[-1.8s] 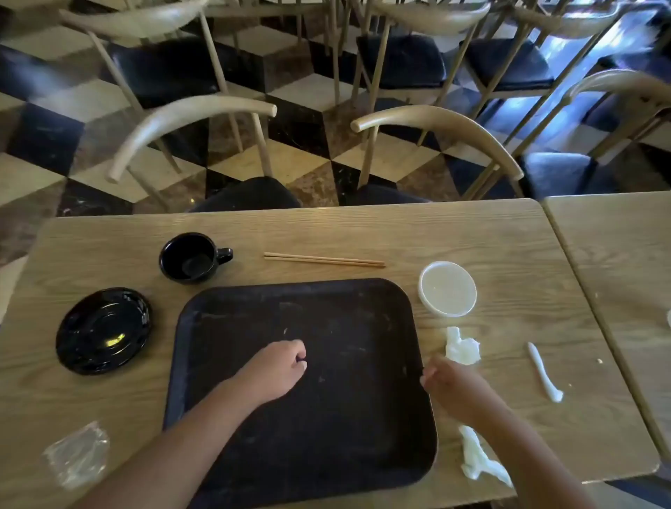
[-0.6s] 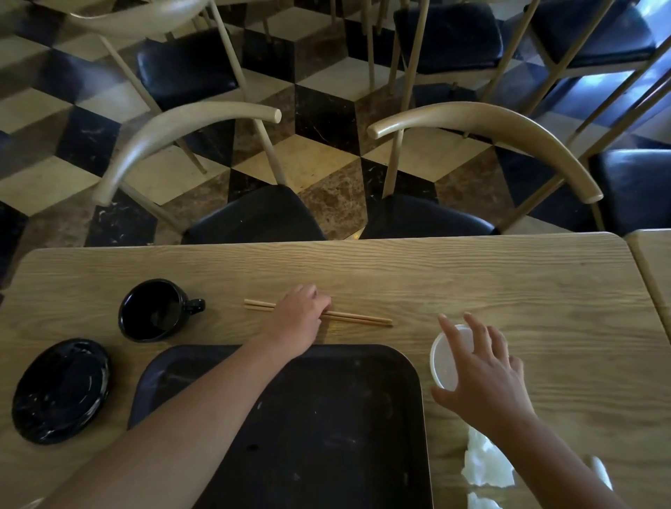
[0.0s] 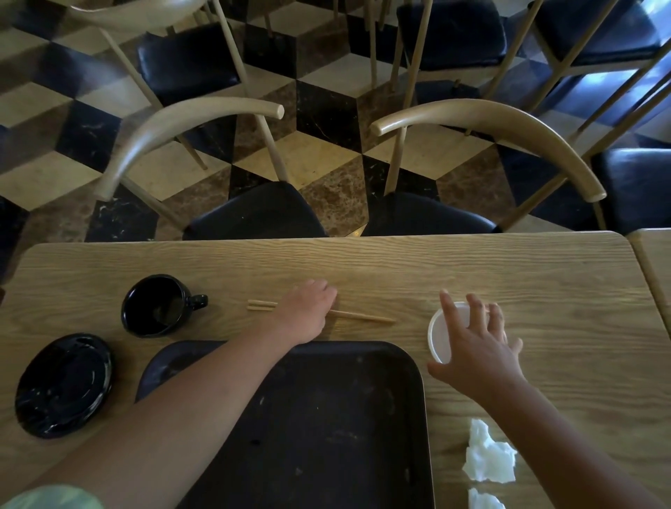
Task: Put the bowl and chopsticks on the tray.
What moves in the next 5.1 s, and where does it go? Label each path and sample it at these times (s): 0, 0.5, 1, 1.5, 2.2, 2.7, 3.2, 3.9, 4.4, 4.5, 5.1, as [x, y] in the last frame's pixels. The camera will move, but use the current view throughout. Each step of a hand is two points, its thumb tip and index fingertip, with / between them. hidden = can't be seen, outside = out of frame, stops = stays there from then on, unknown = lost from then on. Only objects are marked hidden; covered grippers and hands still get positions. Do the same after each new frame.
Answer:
pair of wooden chopsticks: [321, 312] [316, 314] [287, 364] [275, 383] [269, 371] [271, 357] [274, 354] stops
white bowl: [459, 335] [459, 332] [450, 367] [415, 430] [389, 444] [394, 431] [394, 416] [394, 398] [402, 402] stops
left hand: [325, 308]/[334, 303] [316, 314]/[331, 308] [283, 361]/[296, 360] [276, 379]/[294, 367] [258, 378]/[274, 368] [257, 373]/[273, 360] [258, 377]/[275, 357] [260, 369]/[278, 349] [210, 426]/[207, 405] [179, 448]/[175, 431] [9, 443]/[5, 420]
right hand: [422, 366]/[445, 288] [427, 371]/[440, 297] [408, 409]/[430, 331] [366, 478]/[395, 385] [339, 494]/[365, 398] [348, 473]/[371, 388] [351, 451]/[373, 374] [352, 434]/[380, 357] [341, 452]/[359, 406] [324, 455]/[338, 429] [187, 357]/[194, 354]

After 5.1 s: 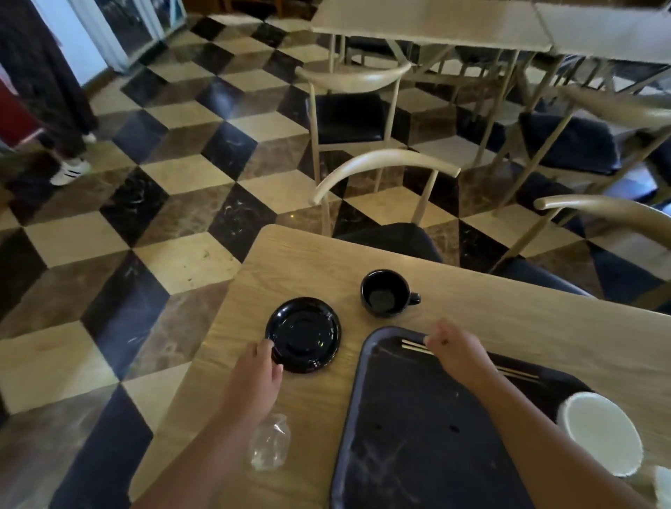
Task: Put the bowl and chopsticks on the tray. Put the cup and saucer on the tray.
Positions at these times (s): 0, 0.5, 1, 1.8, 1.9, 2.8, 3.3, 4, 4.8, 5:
black cup with handle: [385, 293] [385, 293] [379, 290] [386, 288] [398, 287] [473, 375] [454, 396] [425, 396] [417, 386] [414, 385]
black saucer: [303, 335] [305, 339] [304, 340] [317, 349] [321, 353] [403, 403] [404, 399] [405, 397] stops
left hand: [280, 363]/[273, 346] [276, 349]/[266, 342] [277, 346]/[275, 346] [294, 370]/[296, 361] [300, 375]/[301, 366] [375, 417]/[381, 413] [382, 405]/[367, 391] [373, 403]/[373, 398] [368, 390]/[365, 381] [369, 389]/[366, 382]
right hand: [427, 336]/[429, 336] [402, 302]/[404, 300] [395, 298]/[398, 313] [403, 304]/[396, 316] [414, 303]/[407, 317] [496, 387]/[497, 413] [477, 403]/[480, 429] [447, 400]/[454, 425] [438, 390]/[446, 416] [435, 389]/[443, 416]

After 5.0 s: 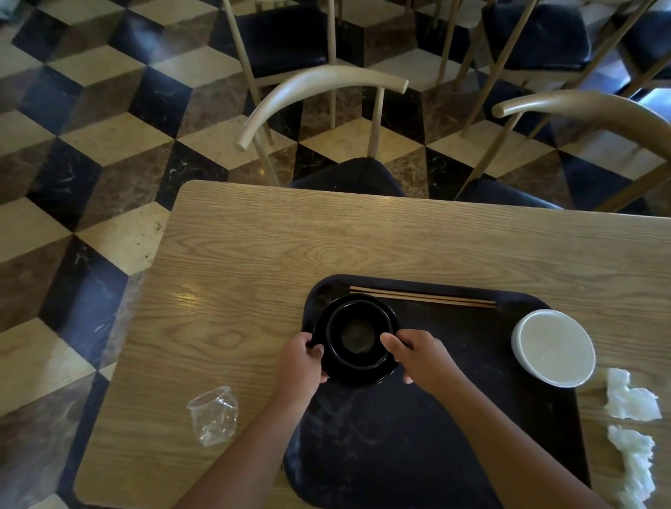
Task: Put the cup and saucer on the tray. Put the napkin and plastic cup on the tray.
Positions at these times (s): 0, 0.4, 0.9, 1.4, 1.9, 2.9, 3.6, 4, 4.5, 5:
crumpled clear plastic cup: [213, 416] [213, 416] [213, 416] [213, 416] [219, 414] [247, 414] [289, 403] [317, 410] [324, 416] [329, 418]
crumpled white napkin: [630, 398] [630, 398] [630, 398] [630, 398] [630, 398] [630, 398] [630, 398] [630, 398] [607, 380] [592, 403]
crumpled white napkin: [633, 450] [633, 450] [633, 450] [633, 450] [633, 450] [633, 450] [619, 446] [637, 424] [596, 397] [584, 425]
long twisted white napkin: [636, 490] [636, 490] [636, 490] [636, 490] [610, 485] [637, 492] hidden hidden hidden hidden
left hand: [317, 344]/[316, 337] [314, 341]/[312, 333] [311, 345]/[311, 339] [271, 401]/[272, 397] [240, 437]/[216, 415] [267, 427]/[238, 401] [312, 411]/[279, 384] [339, 420]/[308, 389] [346, 430]/[309, 393] [352, 440]/[311, 397]
right hand: [383, 334]/[394, 359] [381, 334]/[394, 358] [386, 336]/[400, 339] [458, 427]/[458, 431] outside outside [613, 456]/[625, 446] [629, 434]/[653, 406] [592, 406]/[606, 383] [575, 431]/[593, 414]

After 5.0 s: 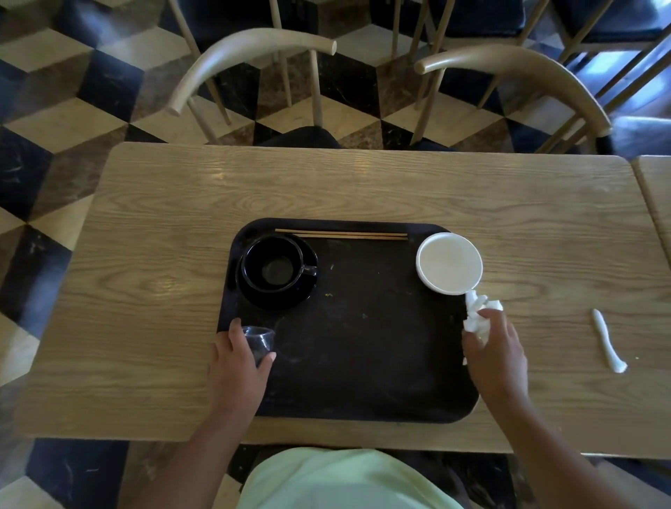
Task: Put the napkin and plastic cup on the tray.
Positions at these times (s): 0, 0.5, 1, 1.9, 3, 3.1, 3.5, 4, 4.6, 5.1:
crumpled white napkin: [481, 309] [443, 321] stops
crumpled white napkin: [476, 327] [438, 343] [446, 366] [444, 366] [460, 332] [470, 328] [567, 342] [618, 290] [564, 378] [612, 341]
left hand: [275, 359]/[236, 324] [269, 372]/[230, 334] [352, 378]/[344, 336] [414, 341]/[396, 298] [415, 335]/[396, 296] stops
right hand: [466, 332]/[480, 316] [425, 354]/[455, 317] [440, 389]/[470, 354] [445, 386]/[460, 382] [466, 331]/[467, 326] [483, 326]/[480, 324] [580, 341]/[578, 338] [631, 290]/[626, 282] [575, 392]/[573, 391] [617, 350]/[613, 348]

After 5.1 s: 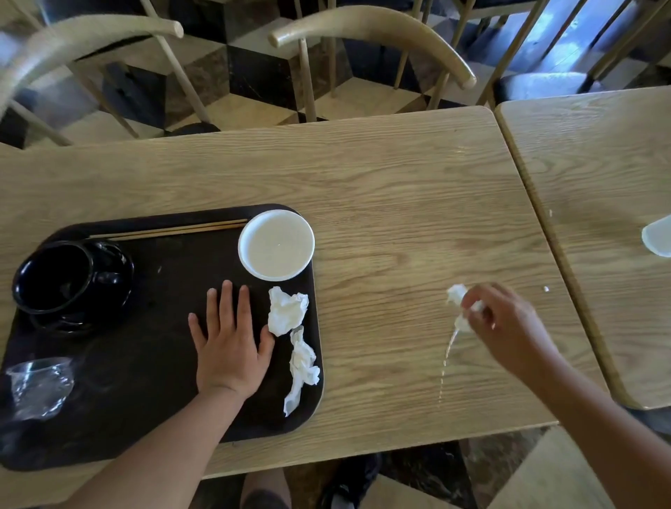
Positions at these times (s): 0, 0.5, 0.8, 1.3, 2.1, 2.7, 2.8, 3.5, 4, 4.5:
crumpled white napkin: [463, 304] [474, 283] [434, 390] [511, 311] [445, 381] [554, 307] [565, 300] [458, 407] [410, 439] [306, 354]
left hand: [264, 329]/[241, 293] [264, 328]/[240, 292] [265, 328]/[240, 292] [263, 328]/[241, 293] [263, 330]/[241, 293] [263, 329]/[240, 292] [263, 329]/[240, 293] [264, 328]/[241, 292] [267, 325]/[244, 289] [228, 378]/[219, 321]
right hand: [472, 314]/[465, 312] [480, 289]/[477, 286] [453, 401]/[447, 406] [516, 319]/[514, 318] [455, 385]/[452, 388] [553, 311]/[556, 312] [565, 303]/[565, 302] [462, 413]/[458, 413] [415, 439]/[409, 441] [309, 354]/[301, 357]

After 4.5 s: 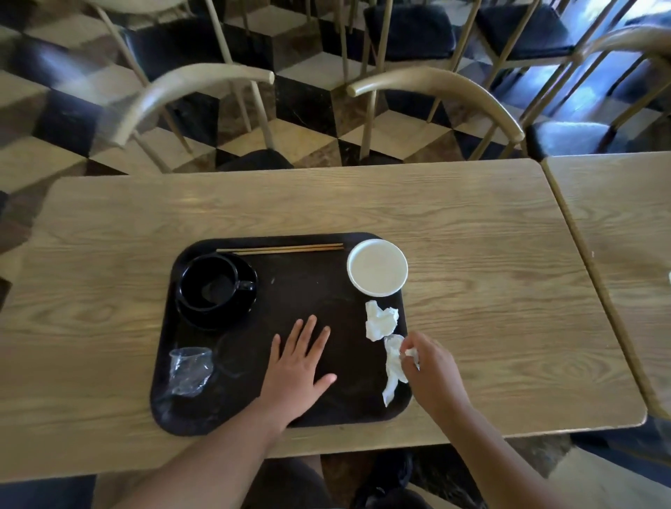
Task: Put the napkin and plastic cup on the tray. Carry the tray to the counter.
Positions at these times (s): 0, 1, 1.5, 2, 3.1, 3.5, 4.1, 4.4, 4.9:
white bowl: [377, 268] [377, 268] [377, 268] [377, 268] [377, 268] [382, 258] [401, 191] [392, 174] [219, 270]
black cup with handle: [210, 283] [210, 283] [210, 283] [210, 283] [210, 283] [205, 277] [152, 230] [93, 248] outside
black saucer: [217, 294] [217, 294] [217, 294] [217, 294] [217, 294] [211, 285] [166, 248] [119, 271] outside
crumpled clear plastic cup: [191, 370] [191, 370] [191, 370] [191, 370] [191, 370] [184, 366] [128, 361] [76, 419] outside
crumpled white napkin: [381, 320] [381, 320] [381, 320] [381, 320] [381, 320] [385, 311] [407, 262] [405, 255] [289, 337]
crumpled white napkin: [410, 356] [378, 354] [379, 359] [379, 359] [379, 359] [387, 354] [417, 324] [426, 333] [351, 437]
long twisted white napkin: [394, 370] [394, 370] [394, 370] [394, 370] [394, 370] [394, 387] [433, 366] [449, 381] [401, 471]
dark rectangular tray: [282, 331] [282, 331] [282, 331] [282, 331] [286, 329] [284, 323] [272, 302] [254, 325] outside
left hand: [333, 373]/[325, 325] [318, 378]/[301, 330] [302, 367]/[304, 327] [179, 328]/[184, 321] [172, 322]/[167, 330] [164, 312]/[165, 323] [102, 282]/[105, 296] [38, 319]/[41, 340] outside
right hand: [410, 356]/[406, 358] [380, 341]/[389, 347] [373, 335]/[393, 339] [413, 315]/[417, 323] [402, 316]/[405, 325] [405, 308]/[409, 319] [434, 253]/[445, 274] [436, 242]/[451, 267] [323, 296]/[343, 312]

